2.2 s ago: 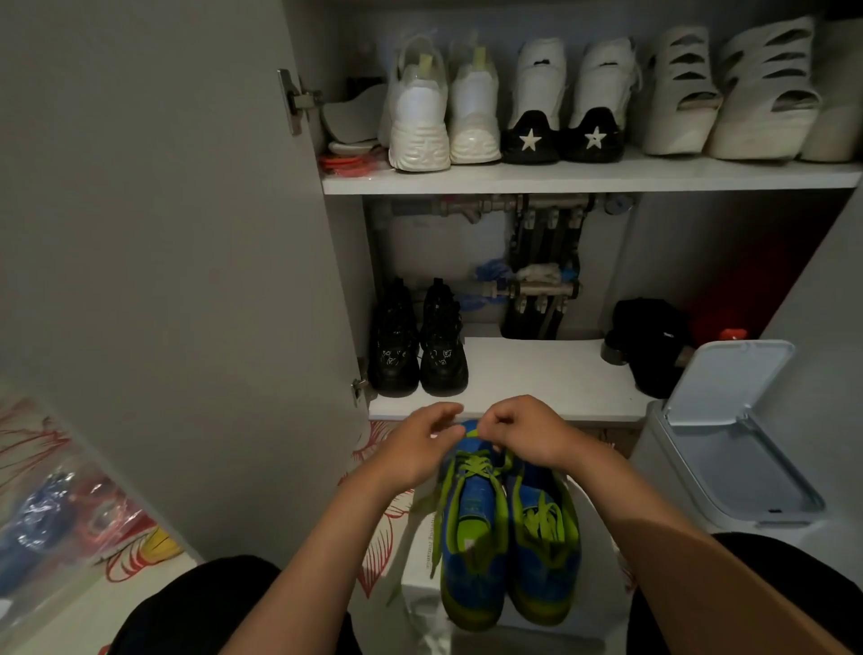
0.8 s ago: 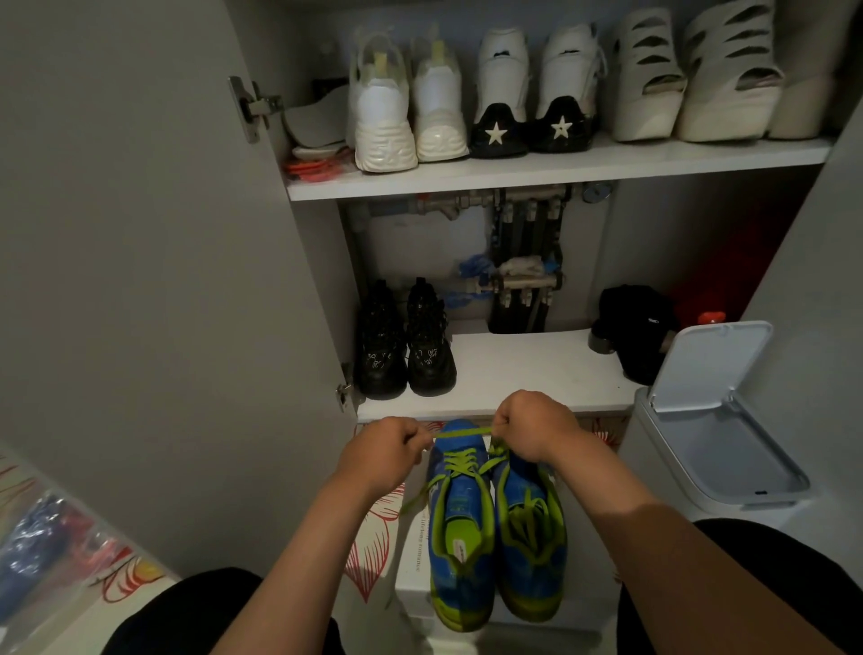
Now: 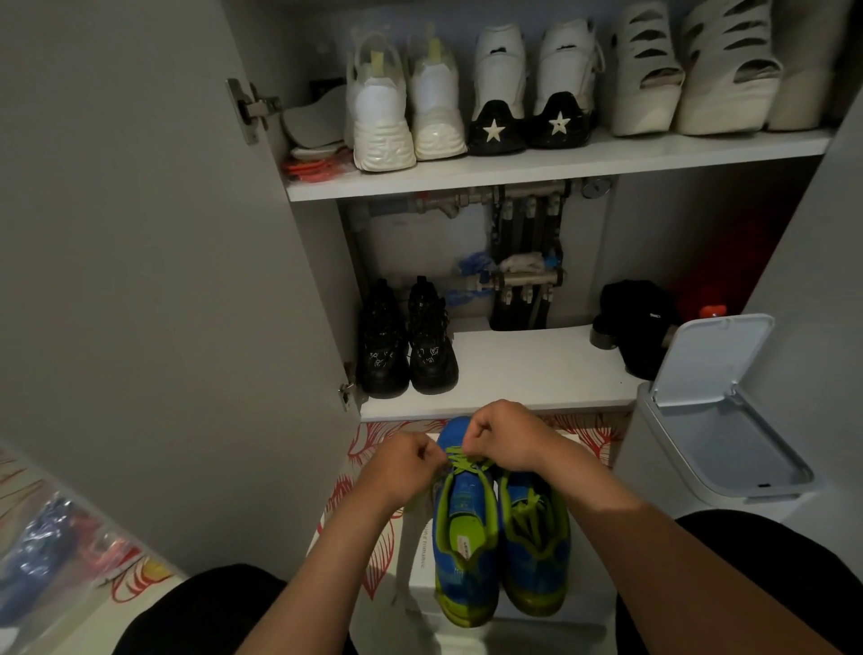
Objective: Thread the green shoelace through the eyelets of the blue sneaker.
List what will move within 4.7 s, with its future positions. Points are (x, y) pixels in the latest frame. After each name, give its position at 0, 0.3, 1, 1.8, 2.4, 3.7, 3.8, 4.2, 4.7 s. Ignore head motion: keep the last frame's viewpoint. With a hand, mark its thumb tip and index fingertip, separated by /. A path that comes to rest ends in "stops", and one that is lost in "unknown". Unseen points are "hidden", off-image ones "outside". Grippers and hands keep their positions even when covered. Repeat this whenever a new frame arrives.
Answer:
green shoelace: (458, 459) (453, 466) (444, 470) (442, 470) (426, 470) (417, 444) (413, 443) (419, 463) (412, 505)
left hand: (447, 455)/(442, 469) (443, 489)/(432, 500) (428, 484)/(439, 493) (418, 483)/(430, 485) (397, 426)/(407, 430) (435, 465)/(438, 475) (428, 461)/(429, 478) (394, 446)/(405, 454) (393, 535)/(378, 531)
right hand: (466, 446)/(467, 452) (470, 461)/(472, 468) (468, 470)/(470, 478) (455, 471)/(459, 479) (425, 454)/(430, 462) (389, 414)/(390, 420) (391, 408)/(390, 415) (438, 459)/(438, 471) (430, 483)/(430, 462)

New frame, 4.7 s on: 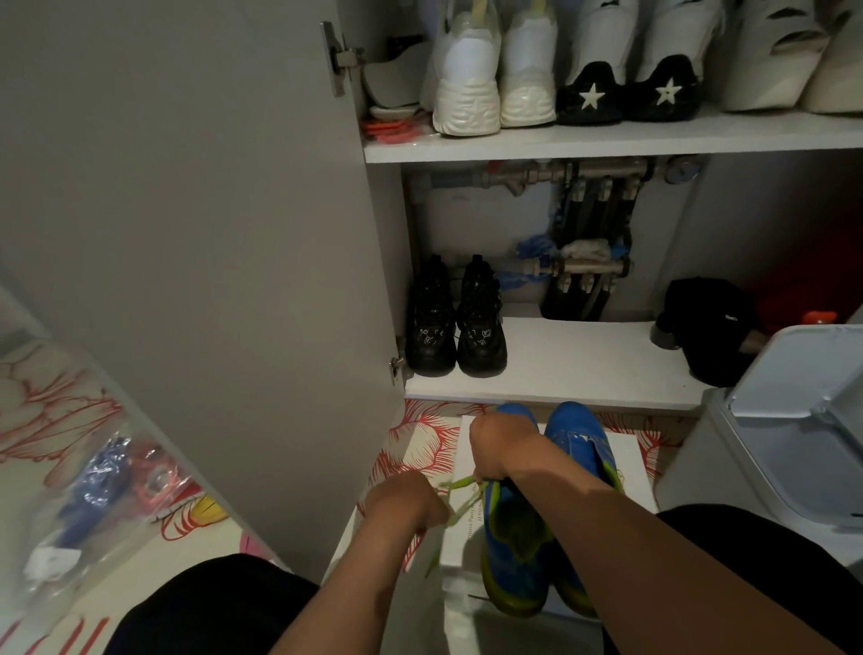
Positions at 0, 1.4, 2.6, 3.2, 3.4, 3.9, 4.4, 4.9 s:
green shoelace: (461, 486) (524, 422) (510, 426) (513, 436) (508, 427) (489, 442) (487, 449) (520, 450)
left hand: (442, 513)/(425, 507) (532, 361)/(542, 357) (513, 402)/(506, 400) (526, 405)/(516, 400) (494, 386)/(483, 386) (463, 408)/(463, 367) (483, 392)/(474, 417) (507, 442)/(511, 447)
right hand: (481, 466)/(480, 445) (530, 374)/(523, 387) (522, 397)/(514, 399) (536, 403)/(528, 410) (545, 404)/(553, 417) (536, 427)/(526, 423) (496, 419)/(494, 412) (535, 463)/(547, 451)

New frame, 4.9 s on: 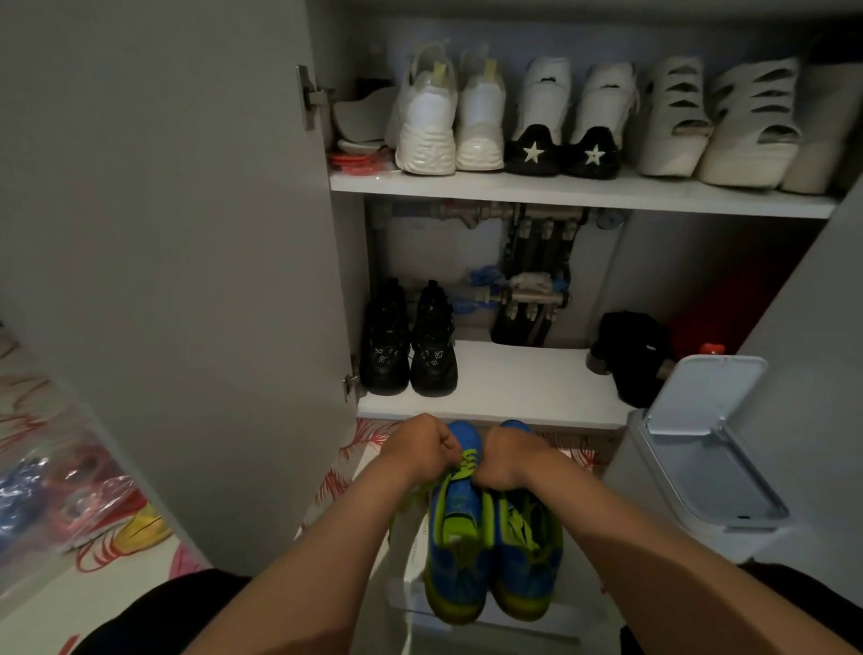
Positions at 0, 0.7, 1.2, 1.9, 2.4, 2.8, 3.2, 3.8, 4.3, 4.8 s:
green shoelace: (465, 465) (460, 469) (464, 468) (466, 465) (479, 462) (493, 428) (488, 449) (488, 419) (461, 457) (484, 449)
left hand: (453, 456)/(457, 462) (452, 471)/(452, 483) (458, 473)/(452, 489) (463, 482)/(457, 493) (466, 467)/(470, 450) (492, 441)/(479, 458) (513, 396)/(509, 411) (489, 437)/(478, 459) (487, 409)/(489, 414) (450, 488)/(455, 462)
right hand: (478, 477)/(490, 465) (472, 475)/(476, 473) (484, 474)/(487, 482) (485, 472)/(478, 477) (500, 440)/(496, 451) (508, 407)/(503, 414) (487, 457)/(496, 471) (489, 394)/(491, 412) (476, 439)/(473, 453) (492, 397)/(479, 410)

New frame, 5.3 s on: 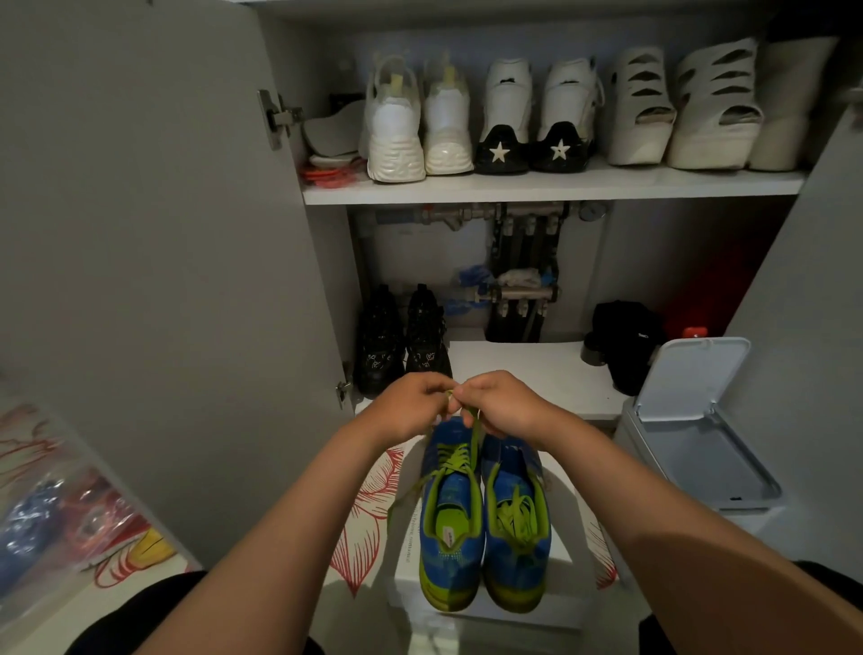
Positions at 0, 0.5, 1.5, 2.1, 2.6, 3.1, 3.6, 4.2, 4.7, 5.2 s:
green shoelace: (461, 446) (455, 441) (453, 457) (437, 465) (432, 475) (431, 475) (428, 477) (428, 477) (417, 469) (405, 483)
left hand: (445, 399)/(467, 403) (410, 407)/(412, 419) (442, 431)/(430, 441) (417, 478)/(422, 488) (422, 476)/(425, 484) (422, 477)/(425, 484) (421, 476)/(425, 485) (416, 476)/(426, 487) (367, 434)/(380, 433) (392, 433)/(398, 445)
right hand: (459, 389)/(451, 413) (502, 419)/(498, 422) (448, 424)/(448, 439) (452, 466)/(464, 471) (450, 457)/(452, 472) (452, 473)/(457, 478) (453, 472)/(454, 478) (444, 465)/(452, 470) (441, 448)/(427, 445) (424, 481)/(417, 468)

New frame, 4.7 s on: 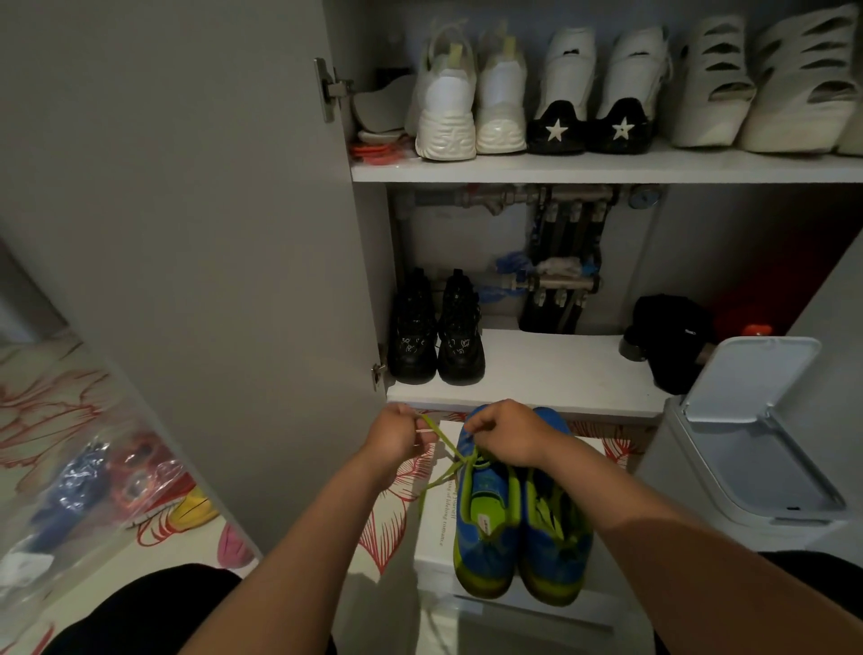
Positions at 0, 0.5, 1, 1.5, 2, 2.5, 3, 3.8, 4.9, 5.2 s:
green shoelace: (454, 455) (442, 468) (445, 448) (449, 472) (440, 492) (456, 455) (464, 436) (482, 440) (499, 451) (502, 452)
left hand: (405, 417)/(419, 417) (431, 418)/(437, 430) (404, 417)/(403, 432) (410, 484)/(387, 468) (432, 478)/(428, 483) (435, 436)/(445, 443) (454, 364)/(468, 365) (462, 415)/(467, 375) (486, 458)/(478, 469) (485, 459)/(481, 465)
right hand: (480, 436)/(465, 432) (461, 468)/(454, 454) (468, 465)/(463, 456) (477, 436)/(471, 443) (465, 453)/(464, 443) (436, 412)/(429, 419) (483, 393)/(476, 382) (508, 422)/(515, 448) (517, 466)/(525, 468) (517, 461)/(523, 465)

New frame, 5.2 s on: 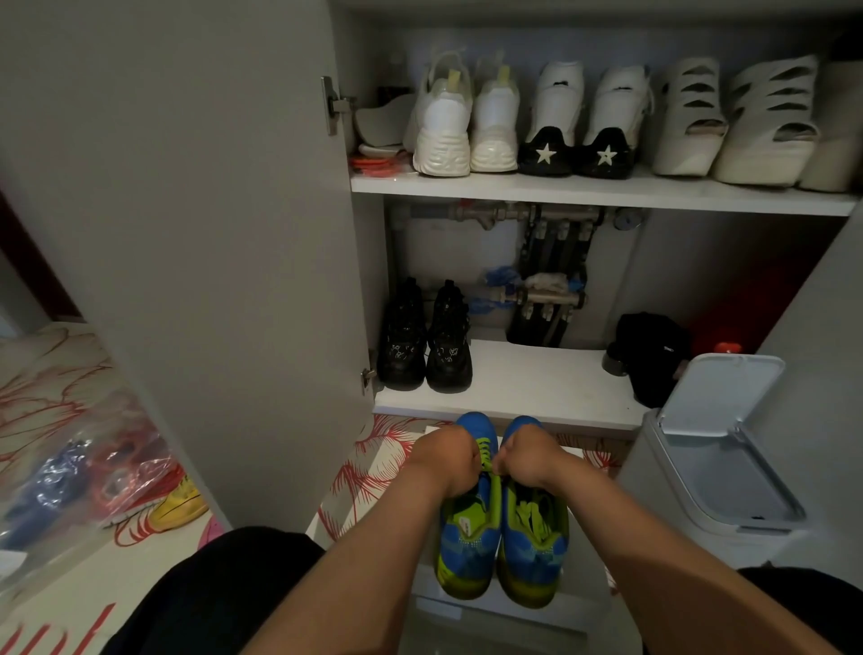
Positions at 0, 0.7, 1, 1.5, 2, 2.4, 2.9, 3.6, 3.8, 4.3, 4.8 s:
green shoelace: (485, 456) (487, 454) (489, 455) (519, 420) (515, 426) (500, 435) (489, 447) (471, 453) (483, 450) (506, 464) (510, 451)
left hand: (469, 462)/(465, 469) (482, 468)/(478, 481) (480, 473)/(479, 470) (517, 438)/(506, 455) (531, 394)/(541, 395) (464, 465)/(477, 457) (457, 470)/(470, 453) (456, 469)/(458, 451) (469, 450)/(474, 426) (513, 483)/(505, 469) (542, 454)/(534, 441)
right hand: (500, 466)/(505, 471) (504, 462)/(511, 478) (518, 461)/(515, 456) (542, 399)/(533, 410) (513, 439)/(514, 450) (514, 420)/(506, 439) (516, 398)/(505, 415) (481, 421)/(476, 416) (503, 423)/(488, 421) (556, 504)/(517, 483) (534, 454)/(535, 462)

